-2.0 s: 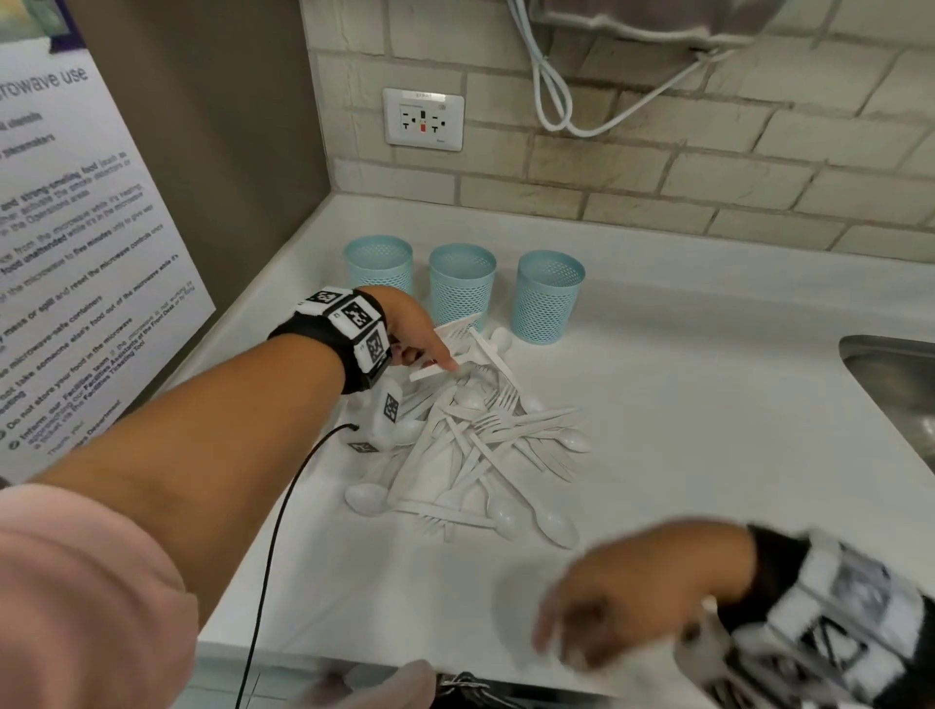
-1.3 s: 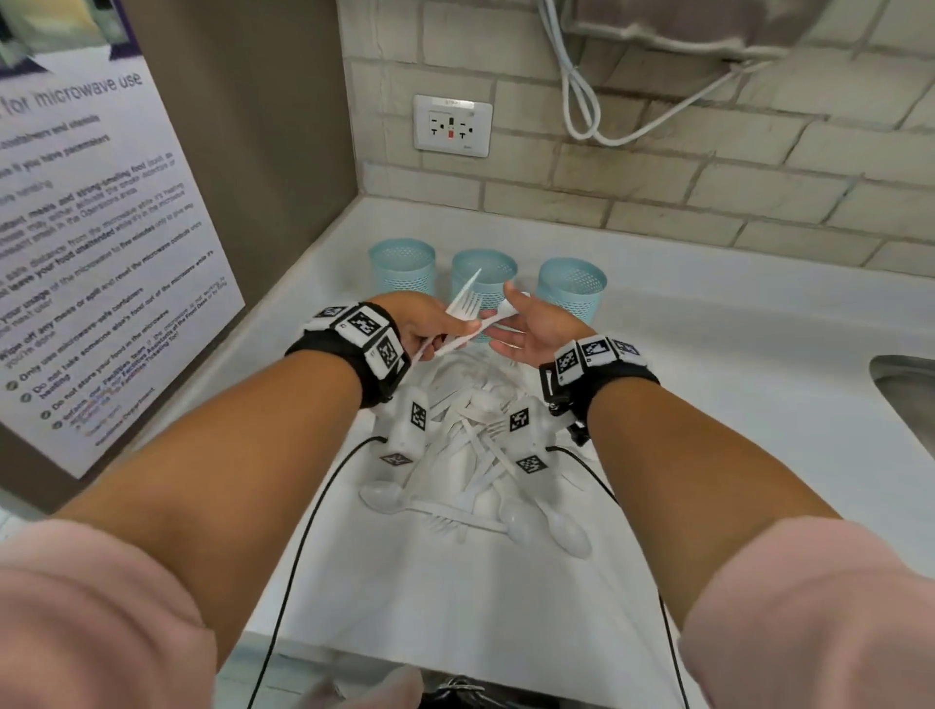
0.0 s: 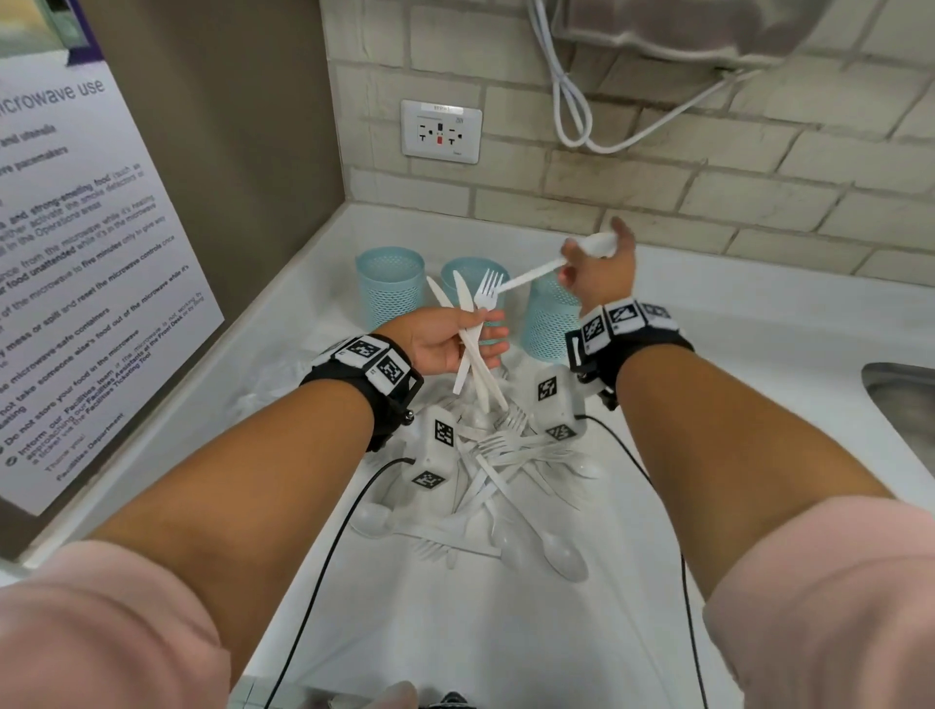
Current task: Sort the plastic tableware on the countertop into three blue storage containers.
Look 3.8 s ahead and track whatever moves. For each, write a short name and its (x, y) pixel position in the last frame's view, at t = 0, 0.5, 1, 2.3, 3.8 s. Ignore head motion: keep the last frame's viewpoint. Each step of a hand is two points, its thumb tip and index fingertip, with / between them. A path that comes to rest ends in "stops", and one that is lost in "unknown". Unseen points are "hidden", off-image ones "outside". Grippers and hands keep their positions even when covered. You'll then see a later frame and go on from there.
white plastic spoon: (557, 263) (572, 274) hidden (582, 284) (582, 284)
white plastic fork: (478, 322) (481, 311) (469, 305) (493, 278) (475, 276)
pair of white plastic knives: (467, 336) (464, 332) (454, 327) (435, 335) (444, 222)
left hand: (486, 315)/(506, 319) (486, 301)/(504, 312) (472, 288)/(495, 302) (423, 263)/(468, 301) (412, 325)/(423, 329)
right hand: (570, 247)/(609, 223) (590, 257)/(581, 252) (517, 228)/(524, 218) (509, 257)/(509, 266) (461, 170)/(467, 175)

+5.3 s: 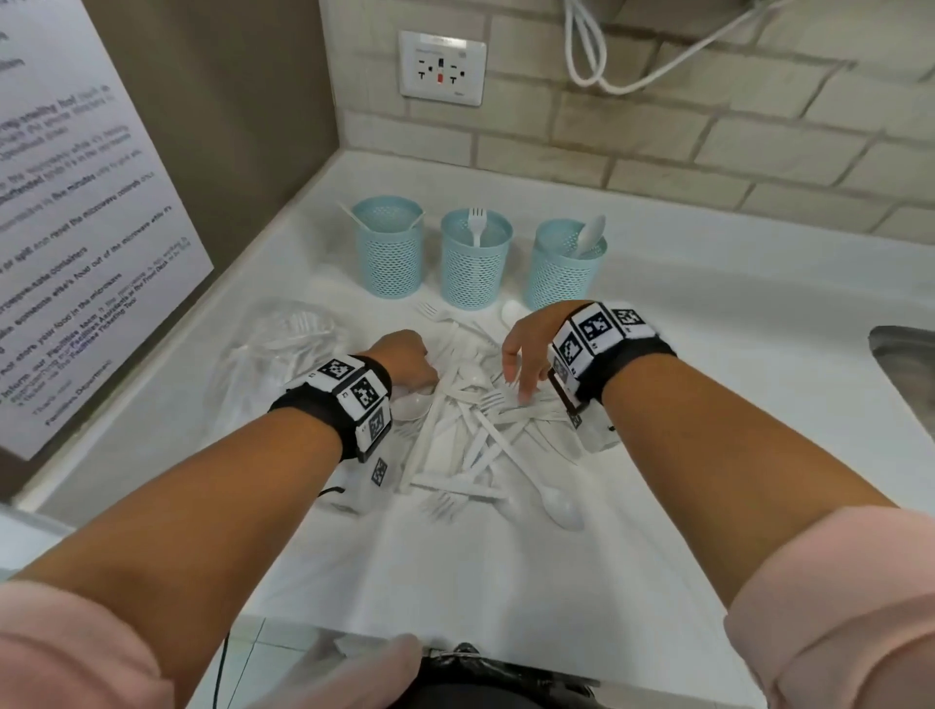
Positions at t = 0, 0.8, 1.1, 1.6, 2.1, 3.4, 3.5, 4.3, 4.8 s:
white plastic spoon: hidden hidden hidden hidden hidden (495, 289) (492, 290) (474, 283) (480, 278)
bunch of white plastic forks: hidden hidden hidden hidden hidden (454, 340) (452, 337) (448, 323) (445, 319)
left hand: (429, 378)/(419, 369) (433, 351)/(420, 364) (436, 352)/(423, 366) (427, 348)/(413, 351) (460, 384)/(433, 373) (475, 298)/(506, 307) (475, 295)/(505, 304) (481, 310)/(492, 304) (482, 316)/(492, 313)
right hand: (522, 402)/(517, 382) (498, 337)/(503, 336) (460, 363)/(490, 356) (462, 355)/(501, 348) (496, 297)/(508, 308) (494, 265)/(470, 283) (488, 263)/(469, 283) (489, 246)/(463, 275) (479, 253)/(479, 255)

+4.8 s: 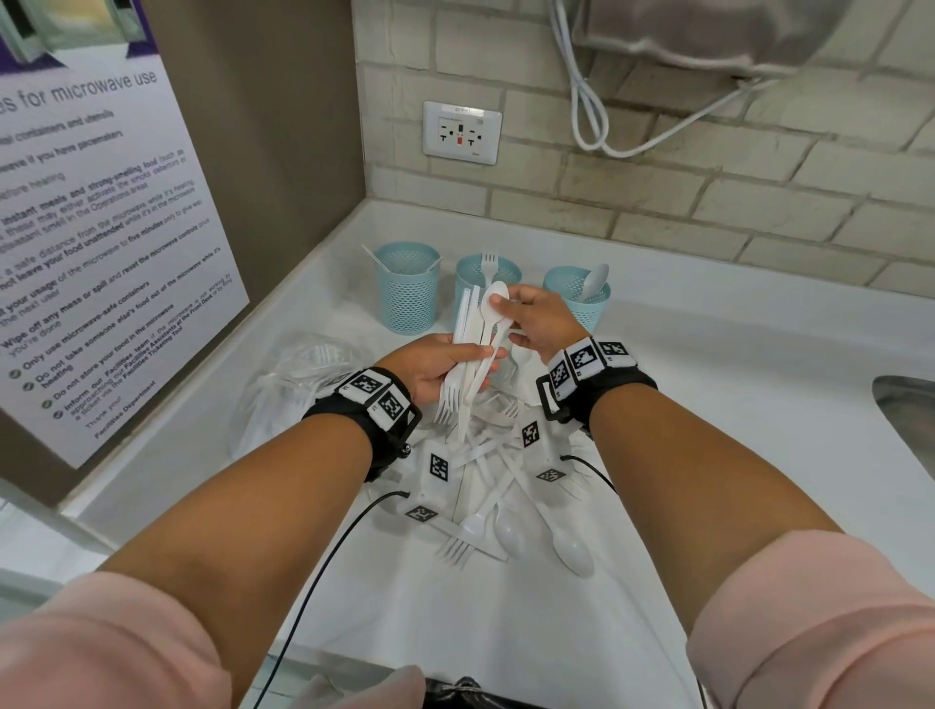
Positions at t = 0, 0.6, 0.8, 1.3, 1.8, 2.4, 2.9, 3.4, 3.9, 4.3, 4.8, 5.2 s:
white plastic spoon: (491, 319) (644, 234) (616, 267) (603, 275) (604, 281) stops
white plastic knife: (470, 361) (476, 360) (477, 357) (465, 352) (466, 340) (468, 343) (484, 325) (483, 240) (429, 238) (428, 266) stops
bunch of white plastic forks: (457, 355) (466, 340) (467, 338) (453, 330) (452, 310) (417, 295) (391, 298) (369, 288) (373, 301) (384, 306) (433, 307) (452, 312)
left hand: (492, 353)/(501, 351) (494, 343)/(501, 335) (495, 340)/(503, 331) (482, 336)/(491, 324) (479, 316)/(485, 302) (435, 285)/(443, 273) (405, 283)/(410, 275) (380, 280)/(381, 274) (383, 293)/(385, 287) (402, 294)/(405, 285) (462, 302)/(469, 292) (469, 290)/(497, 303)
right hand: (491, 296)/(491, 297) (693, 208)/(682, 210) (644, 242)/(643, 248) (635, 244)/(634, 253) (529, 251)/(536, 270) (490, 379)/(492, 379) (505, 346)/(499, 346) (481, 259)/(474, 255) (425, 246)/(417, 242) (424, 222)/(431, 213) (441, 250)/(437, 248) (485, 259)/(481, 253)

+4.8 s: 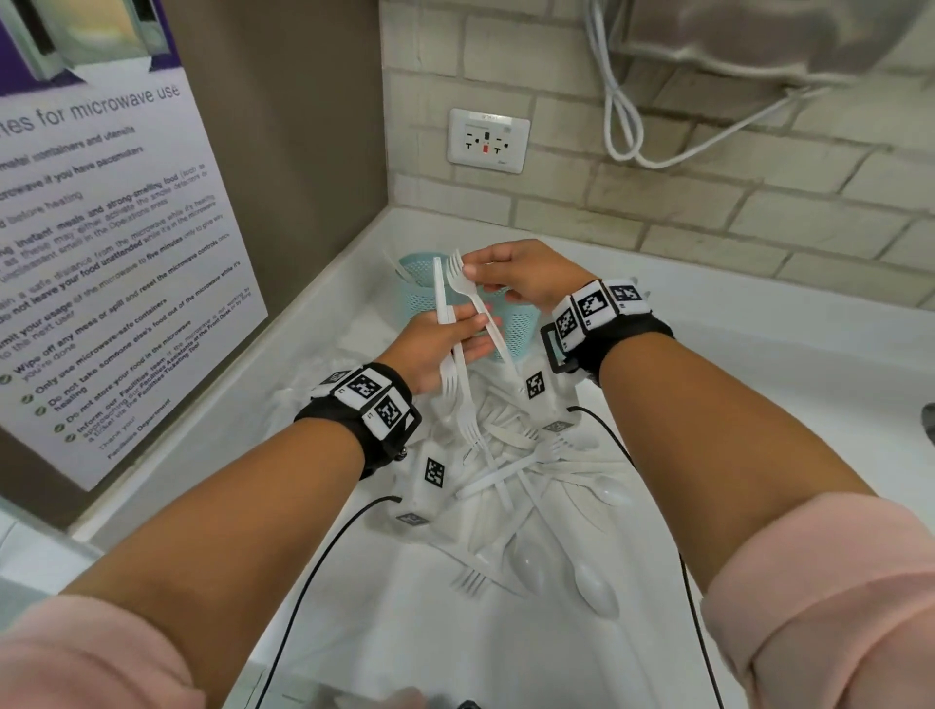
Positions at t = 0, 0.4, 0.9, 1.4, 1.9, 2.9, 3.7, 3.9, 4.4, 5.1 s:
bunch of white plastic forks: (454, 323) (474, 330) (471, 331) (434, 318) (470, 309) (536, 340) (497, 314) (510, 310) (515, 316) (516, 331)
left hand: (484, 319)/(492, 309) (492, 307)/(522, 322) (500, 312)/(514, 319) (408, 258)/(449, 273) (428, 277)/(453, 286) (424, 281)/(472, 286) (442, 282)/(473, 292) (450, 295)/(467, 304) (476, 315)/(500, 332) (476, 325)/(496, 356)
right hand: (465, 266)/(460, 262) (510, 274)/(506, 269) (513, 252)/(504, 262) (511, 327)/(501, 341) (528, 301)/(519, 312) (546, 293)/(548, 283) (514, 306)/(508, 312) (535, 296)/(538, 308) (542, 258)/(530, 271) (525, 299)/(529, 319)

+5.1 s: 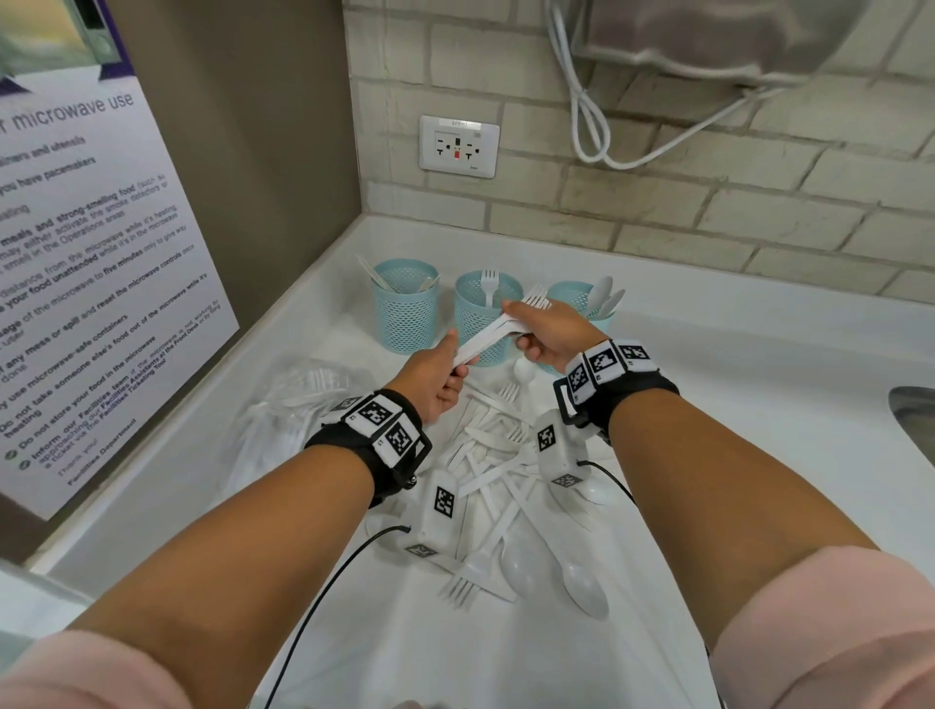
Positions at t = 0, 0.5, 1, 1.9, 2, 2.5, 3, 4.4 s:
bunch of white plastic forks: (494, 333) (496, 329) (531, 261) (511, 293) stops
white plastic spoon: hidden hidden hidden (427, 440) (426, 441) (420, 431) (440, 351) (493, 341)
left hand: (454, 329)/(475, 359) (454, 331)/(474, 361) (446, 361)/(444, 381) (443, 422)/(423, 414) (441, 427)/(425, 424) (426, 415)/(416, 412) (433, 339)/(428, 337) (518, 343)/(482, 330)
right hand: (502, 302)/(507, 321) (512, 297)/(519, 299) (571, 231)/(564, 231) (556, 310)/(555, 324) (539, 362)/(543, 374) (517, 402)/(543, 403) (513, 388)/(519, 399) (531, 441)/(530, 422)

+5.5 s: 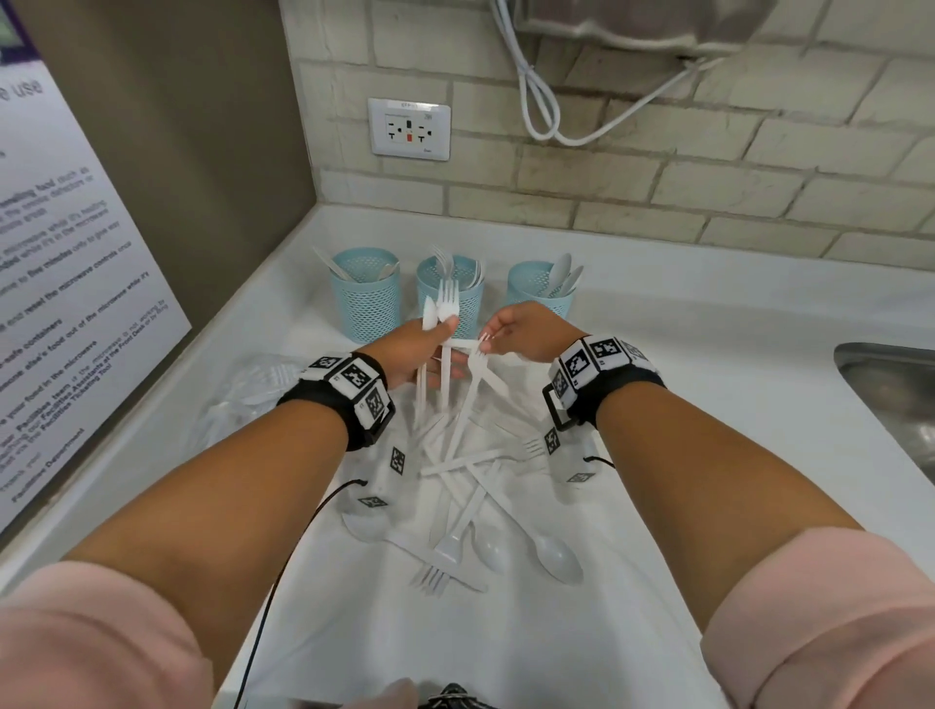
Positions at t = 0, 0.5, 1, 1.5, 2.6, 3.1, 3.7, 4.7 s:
white plastic spoon: (482, 368) (446, 301) (482, 324) (476, 336) (546, 237) (564, 280) hidden hidden
pair of white plastic forks: (451, 358) (447, 352) (442, 348) (451, 354) (448, 336) (446, 341) (447, 339) (465, 302)
left hand: (456, 315)/(466, 337) (469, 340)/(473, 319) (460, 336)/(464, 327) (468, 339)/(469, 323) (456, 301)/(460, 296) (462, 322)/(464, 327) (463, 327)/(466, 320) (439, 306)/(461, 336)
right hand: (481, 349)/(483, 340) (457, 323)/(460, 315) (470, 302)/(485, 309) (457, 314)/(476, 328) (589, 254)/(582, 247) (594, 255)/(594, 248) (484, 254)/(495, 265) (486, 247)/(481, 242)

